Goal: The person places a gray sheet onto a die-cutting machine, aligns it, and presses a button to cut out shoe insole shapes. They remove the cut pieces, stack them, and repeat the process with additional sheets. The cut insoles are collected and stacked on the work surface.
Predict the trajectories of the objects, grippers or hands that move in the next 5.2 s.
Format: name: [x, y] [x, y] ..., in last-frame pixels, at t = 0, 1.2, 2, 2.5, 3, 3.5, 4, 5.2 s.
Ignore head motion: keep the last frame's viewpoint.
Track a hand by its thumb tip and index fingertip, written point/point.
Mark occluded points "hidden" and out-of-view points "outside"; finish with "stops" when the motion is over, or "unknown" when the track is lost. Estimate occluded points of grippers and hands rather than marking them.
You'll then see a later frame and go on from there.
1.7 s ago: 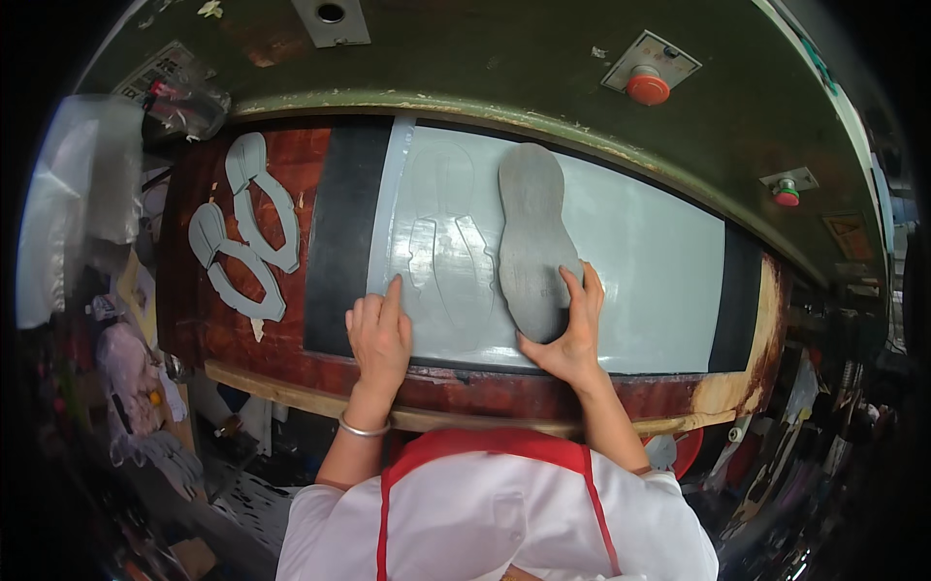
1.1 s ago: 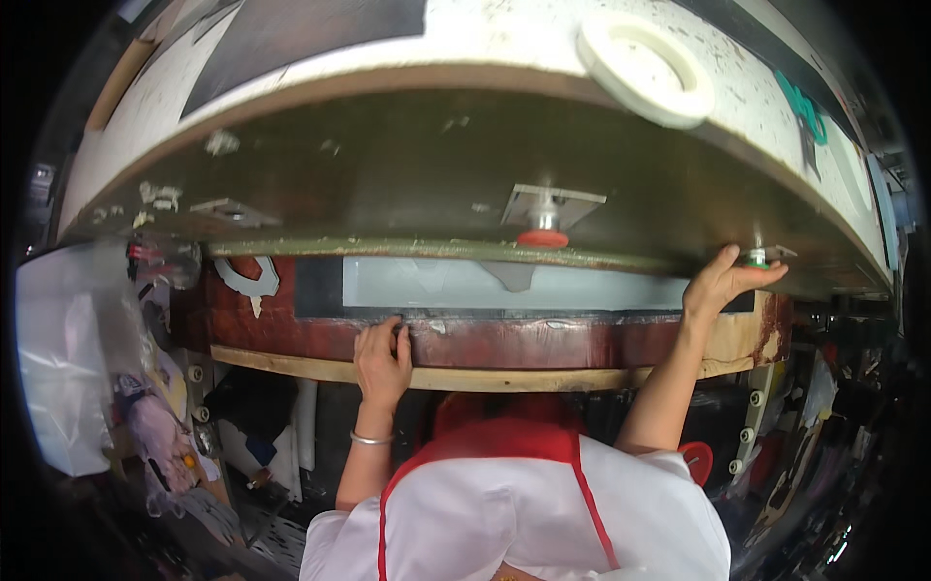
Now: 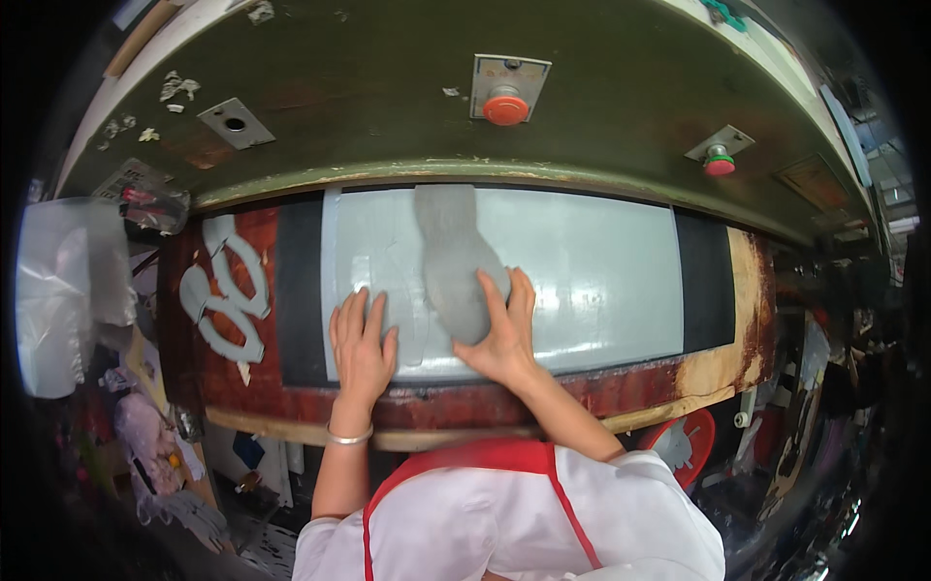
gray sole-shaped cutting die: [458, 254] [536, 221] [536, 221] [575, 289] [586, 242] [596, 197] [596, 197] [626, 277]
gray material sheet: [524, 276] [482, 264] [482, 264] [482, 295] [495, 280] [504, 206] [504, 206] [512, 317]
red-brown wooden sliding tray: [487, 404] [501, 254] [502, 351] [500, 432] [511, 376] [512, 275] [516, 265] [514, 447]
left hand: [388, 325]/[380, 296] [383, 264]/[375, 244] [394, 342]/[391, 349] [374, 374]/[369, 341] [372, 313]/[369, 281] [394, 272]/[396, 259] [412, 295]/[410, 290] [437, 409]/[444, 378]
right hand: [457, 335]/[483, 269] [672, 157]/[731, 182] [562, 284]/[587, 239] [573, 381]/[617, 309] [578, 299]/[631, 242] [666, 152]/[732, 170] [568, 294]/[575, 285] [606, 344]/[649, 294]

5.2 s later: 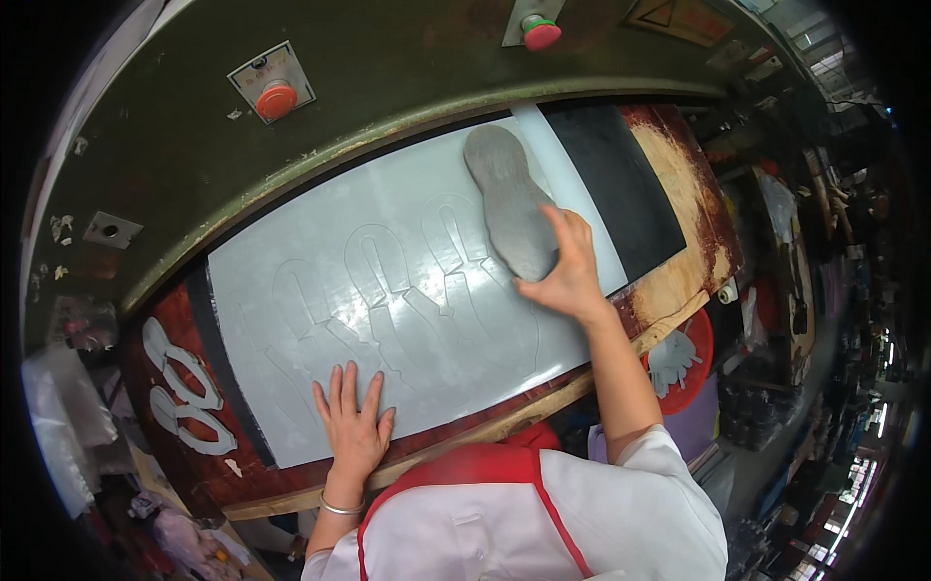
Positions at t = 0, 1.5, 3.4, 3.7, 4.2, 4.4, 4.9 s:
gray sole-shaped cutting die: [511, 200] hidden [654, 268] stops
gray material sheet: [407, 290] [385, 184] [469, 279] [499, 273] [475, 290] [436, 310] [448, 323]
red-brown wooden sliding tray: [480, 418] [505, 181] [445, 398] stops
stack of gray cut insoles: hidden hidden hidden hidden [507, 283] [522, 259] [428, 86]
left hand: [388, 409]/[380, 377] [313, 275]/[310, 273] [426, 352]/[409, 324] [451, 361]/[422, 324] [518, 330]/[539, 284] [517, 298]/[543, 275] [358, 96]/[385, 95]
right hand: [525, 278]/[545, 207] [433, 224]/[442, 195] [606, 308]/[631, 279] [557, 335]/[564, 287] [556, 334]/[534, 288] [560, 334]/[558, 312] [590, 362]/[585, 352]

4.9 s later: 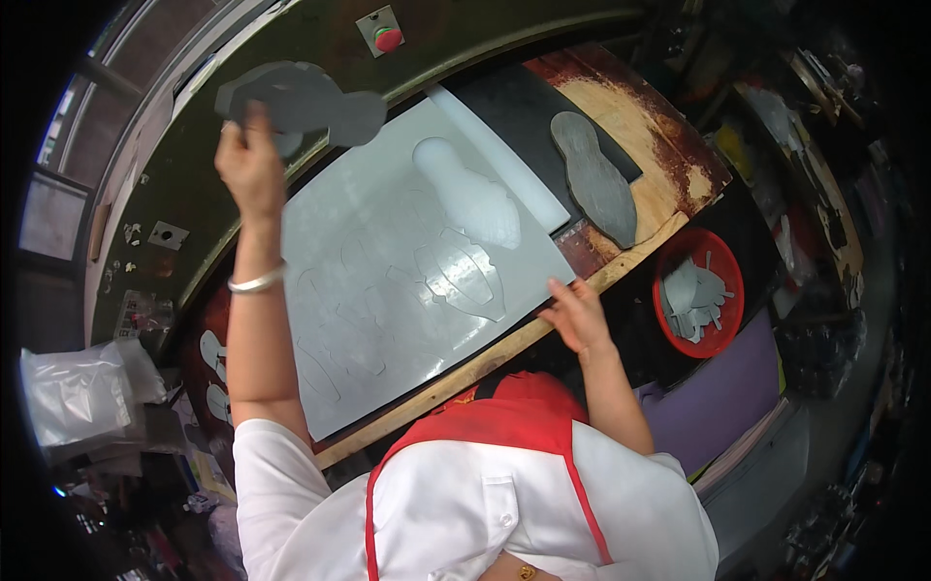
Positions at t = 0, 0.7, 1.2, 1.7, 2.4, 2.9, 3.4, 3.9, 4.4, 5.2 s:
gray material sheet: [407, 269] [400, 262] [391, 272] [382, 264] [381, 262] [389, 274] [368, 277] [379, 276] [357, 287] [371, 250]
stack of gray cut insoles: [298, 105] [398, 192] [362, 230] [294, 188] [423, 286] [208, 175] [408, 314] [205, 233] [377, 345] [213, 325]
left hand: [265, 122]/[281, 117] [378, 195]/[380, 193] [318, 241]/[320, 220] [226, 204]/[230, 193] [409, 328]/[423, 302] [160, 232]/[162, 217] [373, 363]/[378, 340] [144, 295]/[145, 281] [347, 405]/[339, 378] [134, 394]/[137, 377]
right hand: [547, 283]/[544, 276] [519, 286]/[496, 285] [472, 331]/[473, 303] [477, 333]/[465, 323] [456, 326]/[435, 320] [466, 326]/[451, 324] [411, 363]/[396, 356] [429, 349]/[413, 350] [373, 396]/[367, 392] [432, 379]/[433, 398]

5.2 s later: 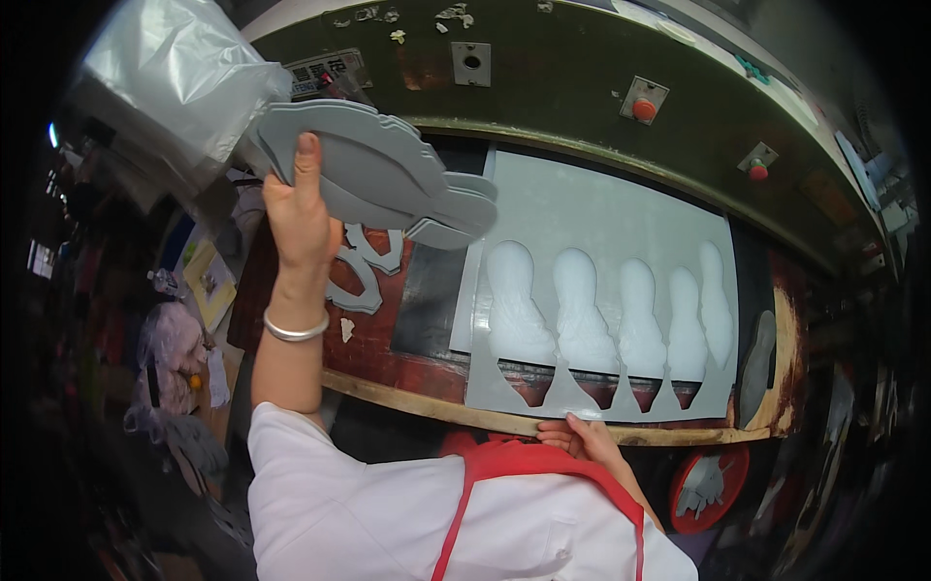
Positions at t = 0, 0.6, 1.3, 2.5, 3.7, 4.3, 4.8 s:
gray sole-shaped cutting die: [758, 366] [758, 366] [758, 366] [744, 321] [581, 170] stops
gray material sheet: [611, 276] [605, 268] [605, 304] [621, 286] [617, 228] [622, 219] [625, 262]
red-brown wooden sliding tray: [545, 414] [545, 414] [545, 414] [545, 414] [591, 273] [594, 245] [587, 325]
stack of gray cut insoles: [371, 167] [310, 319] [322, 277] stops
left hand: [300, 143]/[319, 131] [343, 345]/[343, 316] [468, 370]/[469, 363] [504, 275]/[492, 253] [510, 243]/[498, 242] [505, 223]/[497, 235] [492, 306]/[479, 318]
right hand: [572, 413]/[550, 425] [743, 396]/[738, 392] [749, 433]/[747, 426] [723, 373]/[747, 345] [759, 187]/[790, 204] [682, 278]/[685, 273] [570, 253]/[599, 211]

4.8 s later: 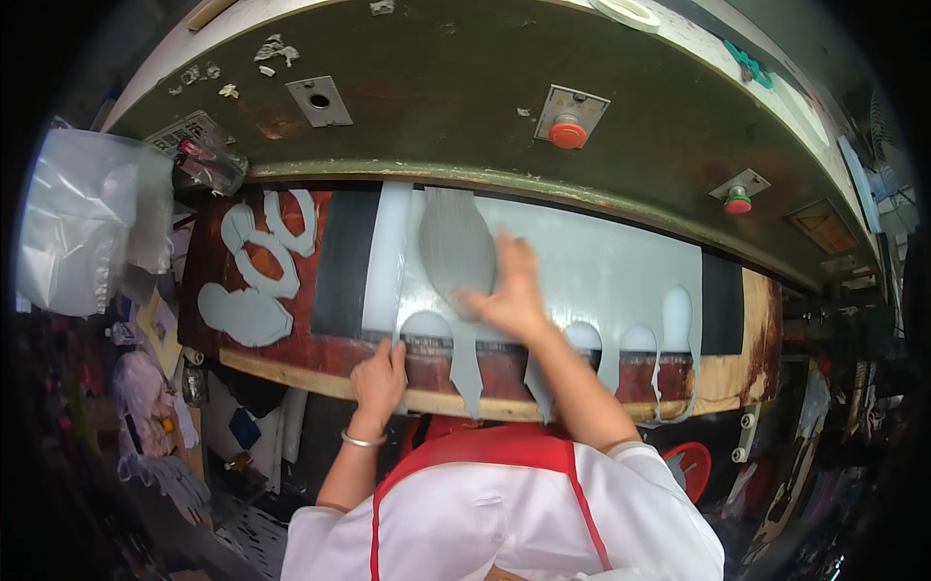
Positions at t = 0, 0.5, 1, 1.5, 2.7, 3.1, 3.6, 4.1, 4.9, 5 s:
gray sole-shaped cutting die: [455, 244] [502, 287] [525, 244] hidden [512, 247] [551, 285] [576, 259] [580, 252] [587, 240] [587, 240]
gray material sheet: [553, 283] [548, 315] [548, 290] [532, 264] [565, 291] [526, 311] [531, 297] [531, 248] [576, 242] [589, 259]
red-brown wooden sliding tray: [495, 378] [479, 427] [494, 368] [564, 276] [520, 407] [492, 428] [510, 399] [553, 273] [632, 329] [628, 348]
left hand: [400, 349]/[391, 359] [399, 409]/[392, 420] [399, 353]/[391, 368] [392, 243]/[382, 248] [377, 356]/[379, 373] [362, 399]/[371, 411] [377, 370]/[380, 384] [374, 255]/[376, 274] [349, 277]/[349, 274] [348, 289]/[349, 287]
right hand: [477, 289]/[512, 235] [506, 362]/[534, 295] [524, 297]/[561, 237] [686, 188]/[746, 214] [497, 319]/[525, 252] [541, 361]/[582, 292] [562, 314]/[614, 259] [683, 181]/[741, 204] [629, 295]/[623, 309] [635, 306]/[637, 312]

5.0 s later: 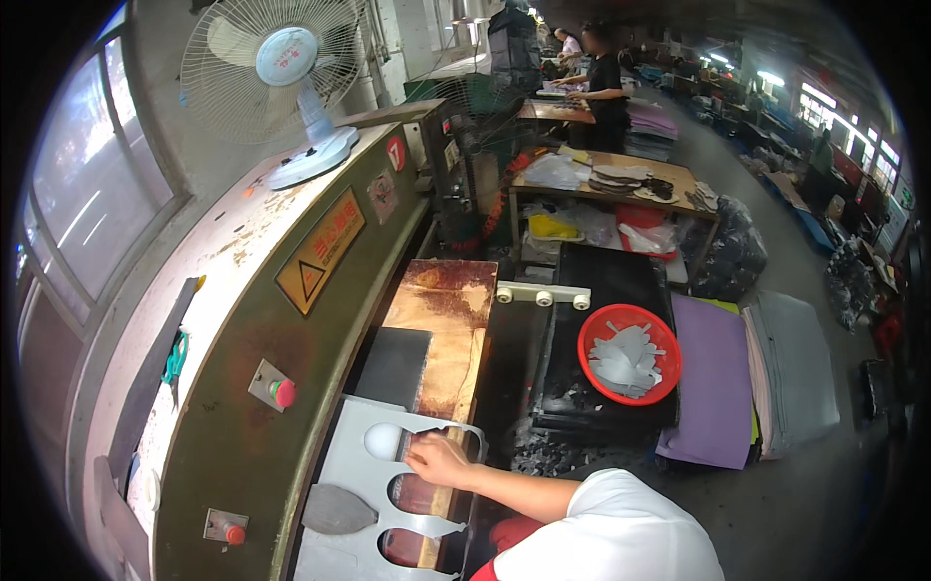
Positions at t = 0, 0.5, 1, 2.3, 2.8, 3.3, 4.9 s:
gray sole-shaped cutting die: [335, 510] [372, 534] [378, 496] [345, 468] [345, 468] [374, 489] hidden
gray material sheet: [364, 487] [402, 526] [417, 544] [367, 539] [372, 529] [401, 535] [355, 523]
red-brown wooden sliding tray: [422, 491] outside outside [396, 514] [435, 559] [497, 564] [346, 535]
right hand: [399, 463]/[408, 458] [434, 558]/[390, 524] [445, 507]/[405, 465] [377, 476]/[393, 474] [427, 463]/[422, 448] [436, 508]/[397, 471] [207, 372]/[207, 348]

